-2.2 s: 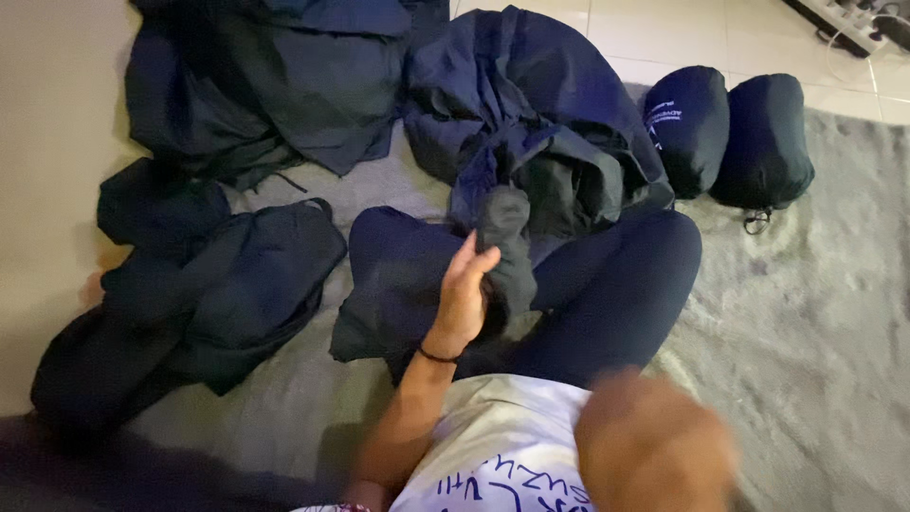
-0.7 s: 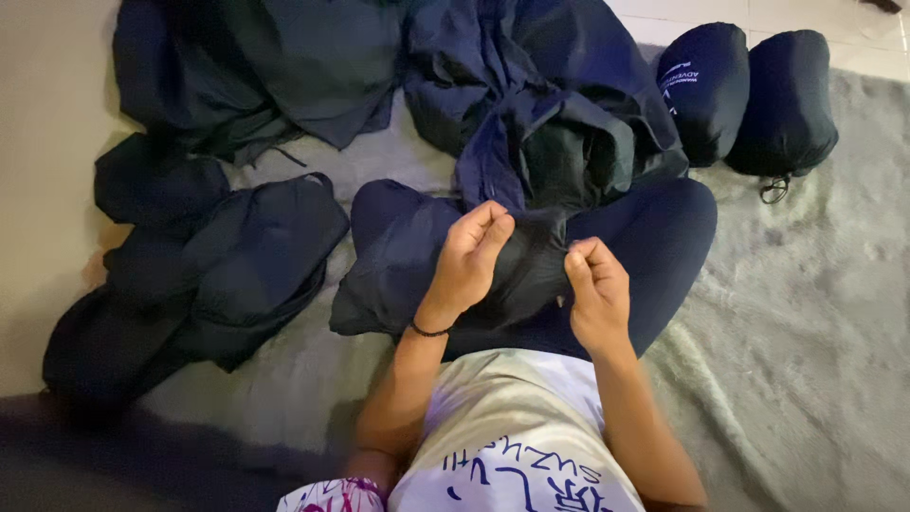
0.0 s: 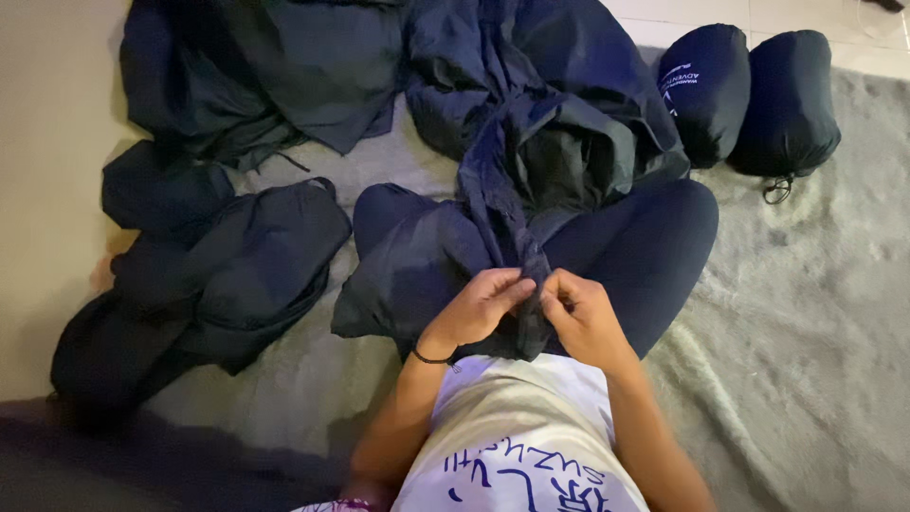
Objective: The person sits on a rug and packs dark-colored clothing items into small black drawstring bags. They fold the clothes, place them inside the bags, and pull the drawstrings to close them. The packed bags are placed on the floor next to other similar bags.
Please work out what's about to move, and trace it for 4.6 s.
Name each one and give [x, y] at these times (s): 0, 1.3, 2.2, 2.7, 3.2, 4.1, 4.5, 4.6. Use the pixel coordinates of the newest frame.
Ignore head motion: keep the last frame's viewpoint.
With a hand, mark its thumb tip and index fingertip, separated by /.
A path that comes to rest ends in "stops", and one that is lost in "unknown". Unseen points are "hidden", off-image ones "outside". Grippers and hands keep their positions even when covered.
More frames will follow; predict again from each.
left hand: [527, 285]/[523, 305] [550, 308]/[528, 315] [526, 273]/[520, 282] [516, 274]/[514, 296] [510, 271]/[515, 297] [514, 273]/[502, 305] [506, 264]/[493, 300] [520, 287]/[496, 314]
right hand: [543, 297]/[549, 311] [552, 297]/[567, 318] [557, 290]/[558, 305] [565, 291]/[564, 304] [510, 361]/[523, 366] [524, 314]/[526, 347] [518, 316]/[536, 351] [534, 292]/[535, 331]

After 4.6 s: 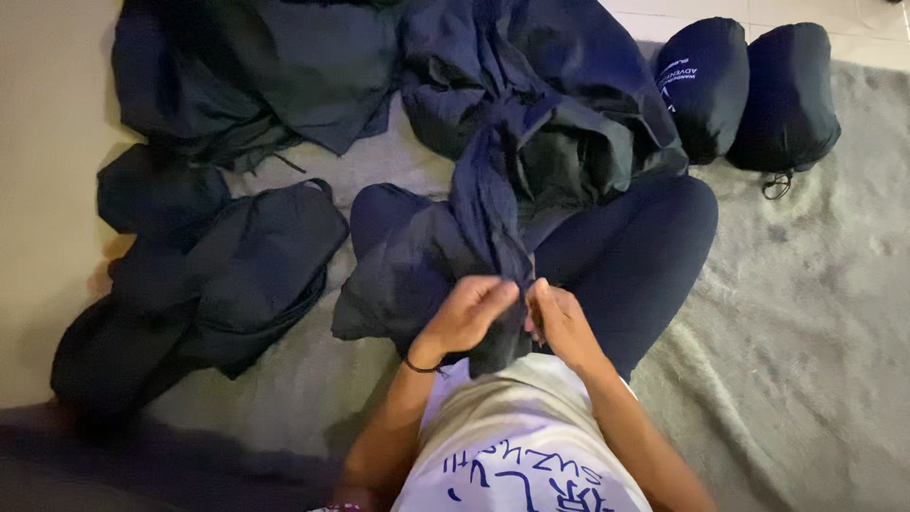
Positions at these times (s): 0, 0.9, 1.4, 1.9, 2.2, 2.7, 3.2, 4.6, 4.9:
left hand: [516, 293]/[492, 321] [494, 266]/[488, 293] [509, 273]/[501, 301] [508, 278]/[494, 311] [514, 276]/[501, 307] [525, 296]/[507, 319] [528, 287]/[522, 275] [496, 267]/[494, 297] [489, 263]/[482, 295]
right hand: [531, 297]/[532, 337] [515, 324]/[524, 350] [531, 300]/[528, 326] [537, 295]/[545, 329] [531, 299]/[533, 329] [539, 282]/[535, 296] [545, 284]/[549, 316] [563, 282]/[571, 311] [562, 278]/[566, 311]

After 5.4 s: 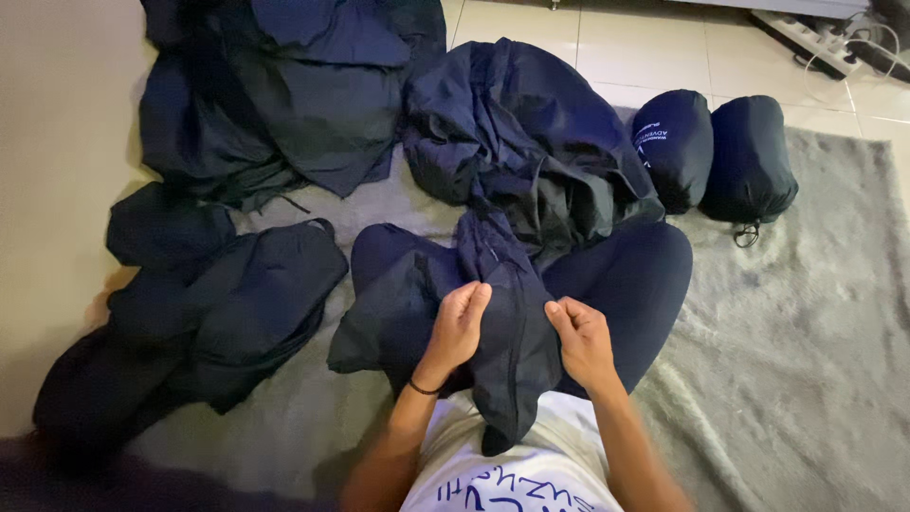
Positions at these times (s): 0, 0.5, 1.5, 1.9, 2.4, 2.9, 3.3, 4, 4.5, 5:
left hand: [484, 291]/[477, 322] [531, 345]/[511, 365] [526, 306]/[516, 320] [504, 295]/[501, 317] [516, 308]/[509, 336] [489, 283]/[505, 319] [494, 280]/[496, 295] [506, 304]/[495, 324] [529, 310]/[519, 331] [517, 299]/[509, 303]
right hand: [552, 310]/[560, 342] [533, 299]/[535, 318] [561, 296]/[558, 321] [575, 287]/[570, 306] [556, 298]/[556, 312] [547, 310]/[552, 323] [553, 311]/[553, 327] [543, 313]/[538, 341] [544, 305]/[545, 331] [534, 309]/[550, 338]

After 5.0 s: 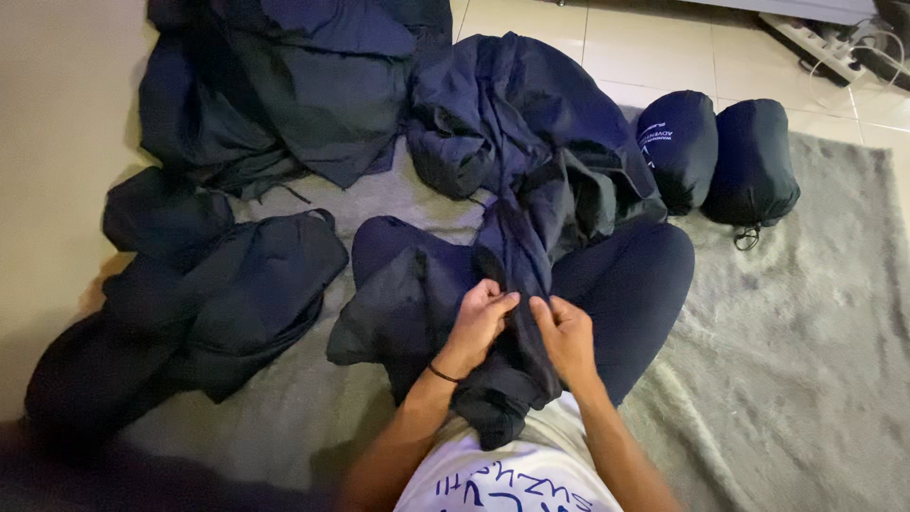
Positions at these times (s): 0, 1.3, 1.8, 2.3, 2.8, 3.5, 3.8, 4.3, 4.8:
dark navy nylon garment: [526, 188] [529, 193] [532, 192] [531, 197] stops
left hand: [518, 296]/[511, 301] [494, 284]/[495, 310] [495, 287]/[495, 309] [531, 318]/[522, 343] [515, 353]/[496, 337] [522, 281]/[510, 313] [522, 286]/[512, 314] [518, 288]/[514, 314] [513, 283]/[503, 313]
right hand: [535, 307]/[550, 337] [564, 304]/[566, 339] [551, 307]/[549, 332] [570, 274]/[569, 302] [594, 306]/[585, 330] [589, 304]/[579, 332] [564, 309]/[574, 330] [578, 309]/[592, 328] [579, 300]/[594, 323]

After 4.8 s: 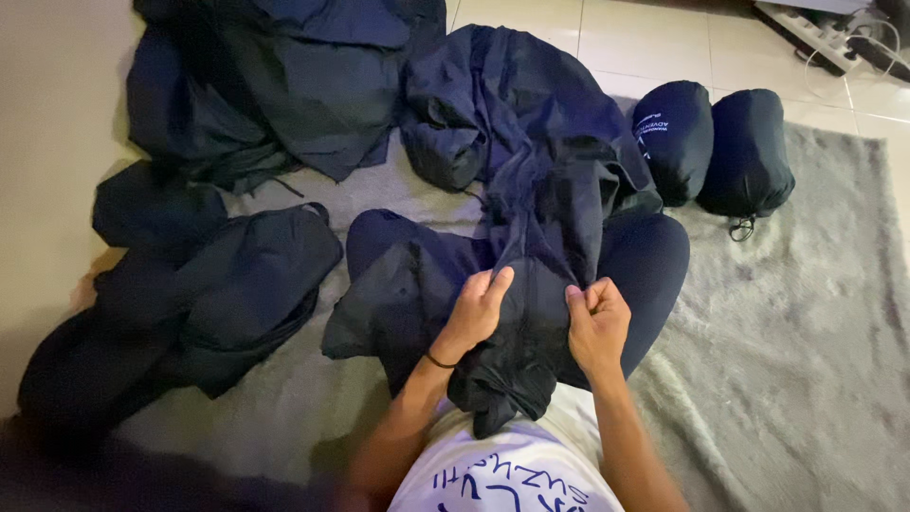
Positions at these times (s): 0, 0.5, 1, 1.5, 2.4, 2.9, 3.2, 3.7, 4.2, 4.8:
left hand: [508, 277]/[499, 307] [533, 308]/[509, 336] [526, 264]/[512, 278] [543, 267]/[521, 300] [566, 328]/[531, 351] [531, 277]/[521, 304] [526, 274]/[505, 307] [535, 281]/[512, 313] [535, 285]/[526, 312] [522, 293]/[502, 312]
right hand: [574, 294]/[589, 317] [540, 291]/[559, 299] [575, 283]/[567, 300] [567, 294]/[560, 316] [568, 295]/[568, 320] [579, 295]/[574, 326] [582, 291]/[581, 323] [564, 296]/[569, 326] [557, 301]/[564, 327] [574, 272]/[591, 274]

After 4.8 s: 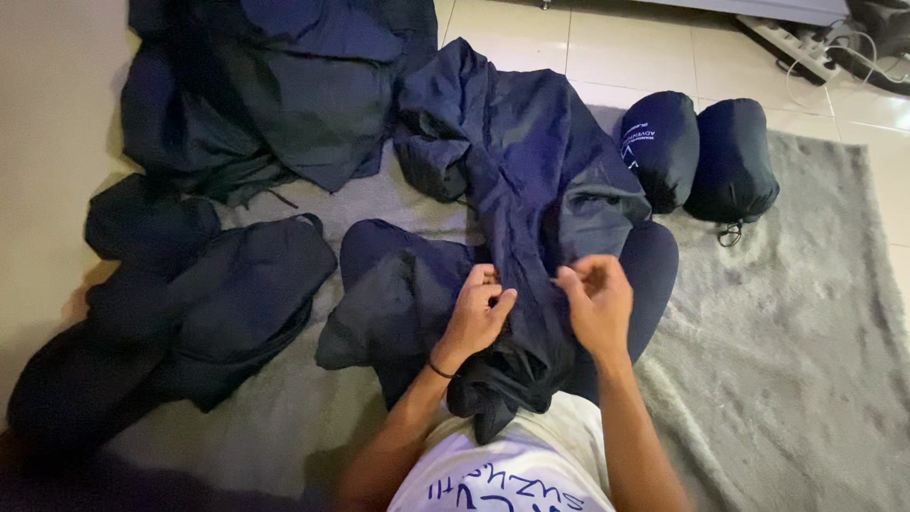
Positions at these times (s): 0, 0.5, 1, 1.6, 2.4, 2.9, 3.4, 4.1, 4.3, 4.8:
left hand: [512, 298]/[493, 317] [515, 294]/[506, 291] [518, 274]/[486, 296] [504, 267]/[514, 284] [517, 301]/[512, 324] [528, 264]/[518, 286] [509, 267]/[502, 298] [515, 270]/[503, 304] [501, 270]/[490, 305] [510, 252]/[507, 269]
right hand: [564, 276]/[580, 278] [551, 276]/[561, 306] [568, 290]/[566, 316] [563, 295]/[574, 328] [545, 282]/[554, 302] [553, 289]/[557, 315] [563, 284]/[571, 320] [534, 268]/[554, 296] [553, 254]/[561, 285] [554, 272]/[557, 301]

